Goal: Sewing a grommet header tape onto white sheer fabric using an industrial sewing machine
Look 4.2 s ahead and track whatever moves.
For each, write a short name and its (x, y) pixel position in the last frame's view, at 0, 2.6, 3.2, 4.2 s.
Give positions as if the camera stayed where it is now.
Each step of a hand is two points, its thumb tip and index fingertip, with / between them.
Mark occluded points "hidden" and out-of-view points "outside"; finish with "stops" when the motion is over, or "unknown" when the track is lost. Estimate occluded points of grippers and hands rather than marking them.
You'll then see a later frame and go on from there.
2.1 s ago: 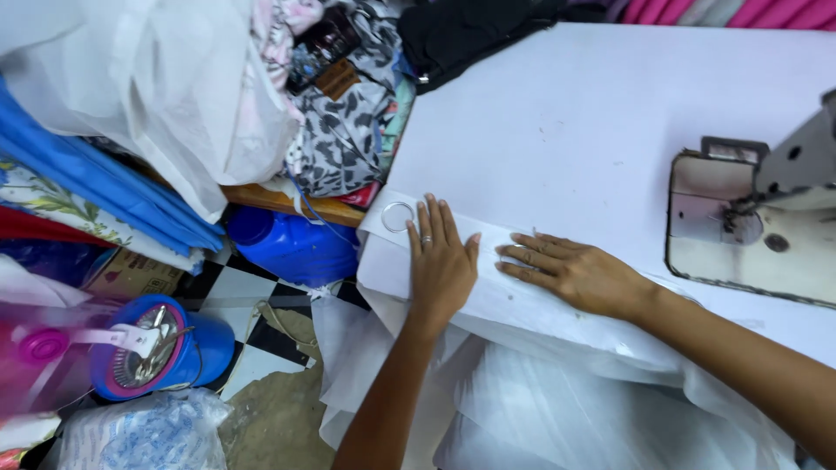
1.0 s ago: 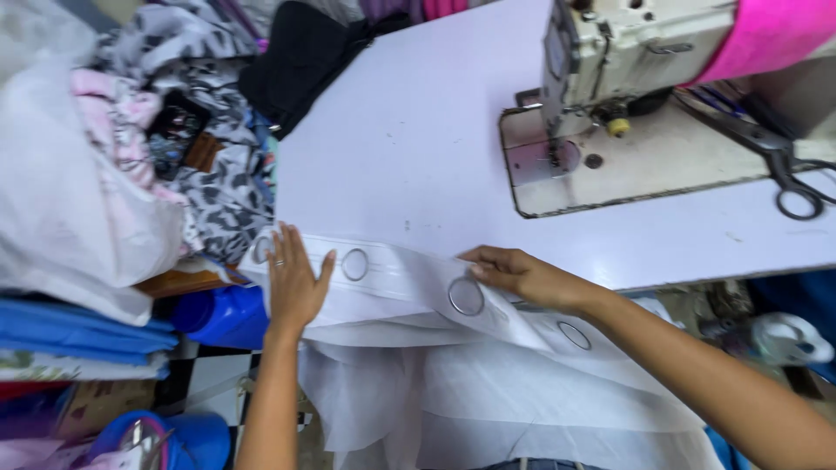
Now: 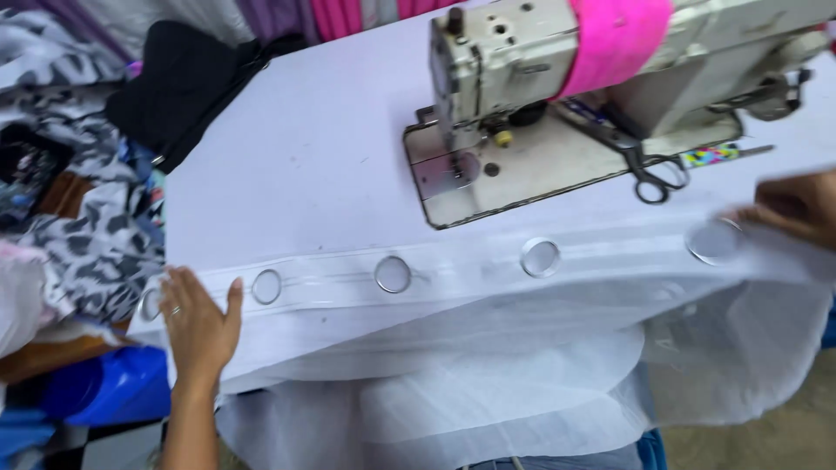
white sheer curtain fabric with grommet header tape: (470, 326) (460, 285) (504, 277) (406, 304)
left hand: (240, 285)/(183, 270) (299, 278)/(249, 254) stops

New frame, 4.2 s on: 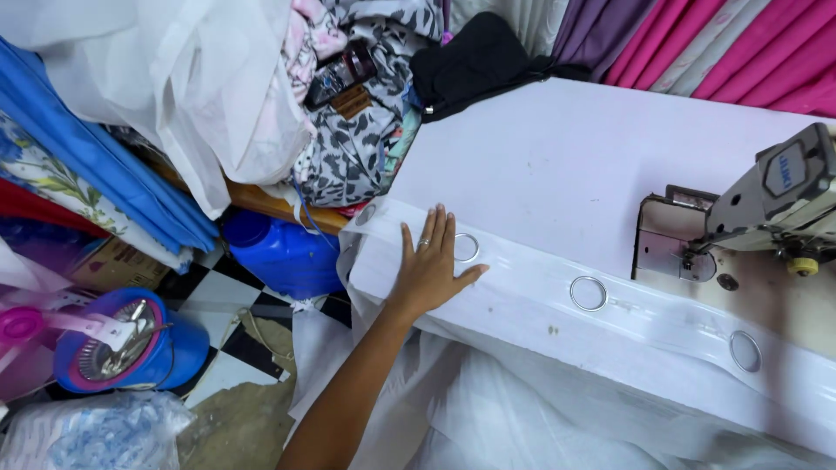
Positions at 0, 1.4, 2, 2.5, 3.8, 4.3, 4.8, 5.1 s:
white sheer curtain fabric with grommet header tape: (562, 352) (529, 351) (531, 371) (527, 374) (525, 363) (530, 366) (525, 363) (523, 364)
left hand: (485, 269)/(451, 218) (468, 278)/(456, 250) (463, 286)/(464, 266) (465, 288)/(466, 268) (468, 297)/(468, 286) (464, 295)/(462, 283) (471, 297)/(471, 287) (474, 299)/(473, 291)

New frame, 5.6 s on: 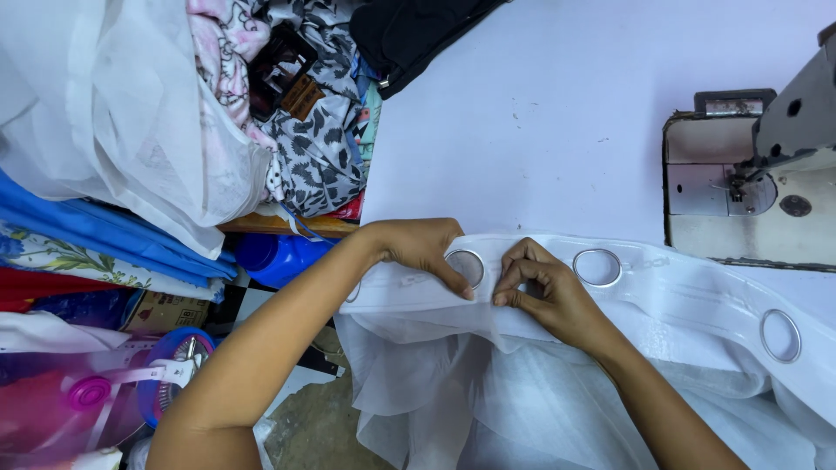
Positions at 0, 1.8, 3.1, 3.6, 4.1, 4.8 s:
white sheer curtain fabric with grommet header tape: (549, 352) hidden (658, 364) (619, 359) (508, 382) (587, 338)

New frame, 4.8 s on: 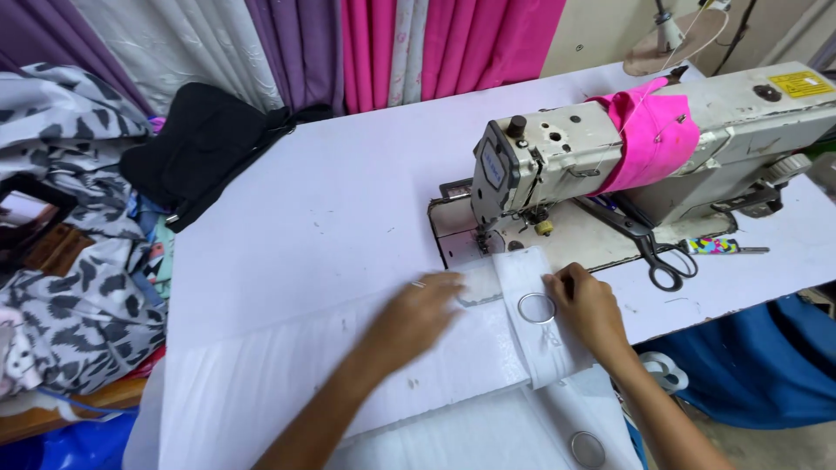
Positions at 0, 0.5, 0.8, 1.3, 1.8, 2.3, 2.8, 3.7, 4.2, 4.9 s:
white sheer curtain fabric with grommet header tape: (431, 385) (446, 362) (447, 355) (447, 347) (451, 344) (456, 347) (459, 345) (446, 346) (438, 341) (413, 378)
left hand: (442, 302)/(447, 284) (494, 300)/(497, 272) (491, 288)/(494, 262) (487, 280)/(490, 258) (490, 279)/(494, 255) (495, 280)/(498, 255) (494, 280)/(497, 255) (491, 296)/(497, 276) (485, 287)/(492, 269) (258, 396)/(212, 360)
right hand: (548, 279)/(555, 286) (553, 273)/(557, 278) (549, 265)/(554, 272) (546, 262)/(551, 269) (543, 264)/(554, 266) (515, 272)/(508, 251) (517, 271)/(507, 244) (513, 272)/(498, 246) (510, 264)/(498, 246) (526, 329)/(521, 281)

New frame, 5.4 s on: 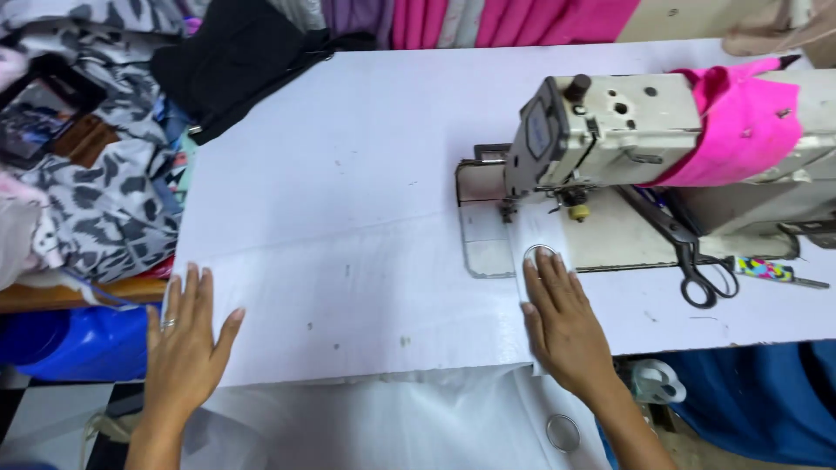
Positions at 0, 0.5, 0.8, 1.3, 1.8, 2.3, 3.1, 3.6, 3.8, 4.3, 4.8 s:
white sheer curtain fabric with grommet header tape: (392, 339) (389, 331) (387, 323) (387, 319) (378, 316) (373, 310) (369, 297) (367, 289) (366, 283) (355, 268) (353, 284)
left hand: (240, 314)/(208, 270) (244, 297)/(212, 257) (246, 279)/(214, 242) (250, 258)/(217, 223) (225, 331)/(193, 296) (228, 314)/(191, 277) (234, 276)/(197, 241) (234, 262)/(199, 228) (235, 249)/(201, 216) (232, 220)/(199, 188) (233, 320)/(194, 293)
right hand: (526, 308)/(529, 261) (527, 291)/(527, 247) (527, 277)/(524, 235) (525, 250)/(519, 212) (525, 327)/(536, 281) (521, 329)/(527, 283) (515, 313)/(524, 266) (515, 288)/(519, 247) (515, 278)/(517, 239) (509, 258)/(512, 219) (519, 314)/(522, 271)

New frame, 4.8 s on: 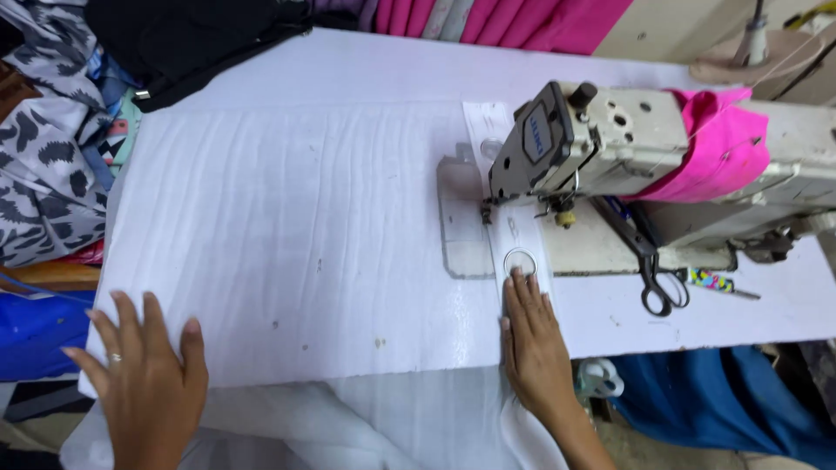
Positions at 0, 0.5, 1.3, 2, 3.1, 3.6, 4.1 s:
white sheer curtain fabric with grommet header tape: (333, 281) (320, 299) (318, 278) (315, 276) (324, 271) (311, 227) (339, 209)
left hand: (189, 317)/(140, 285) (195, 315)/(140, 270) (190, 295)/(138, 249) (195, 271)/(145, 227) (304, 175)/(307, 156) (487, 95)/(457, 54) (525, 10)/outside
right hand: (505, 317)/(510, 274) (502, 326)/(501, 283) (496, 320)/(496, 277) (493, 297)/(494, 258) (494, 272)/(492, 233) (491, 267)/(490, 229) (488, 263)/(490, 228)

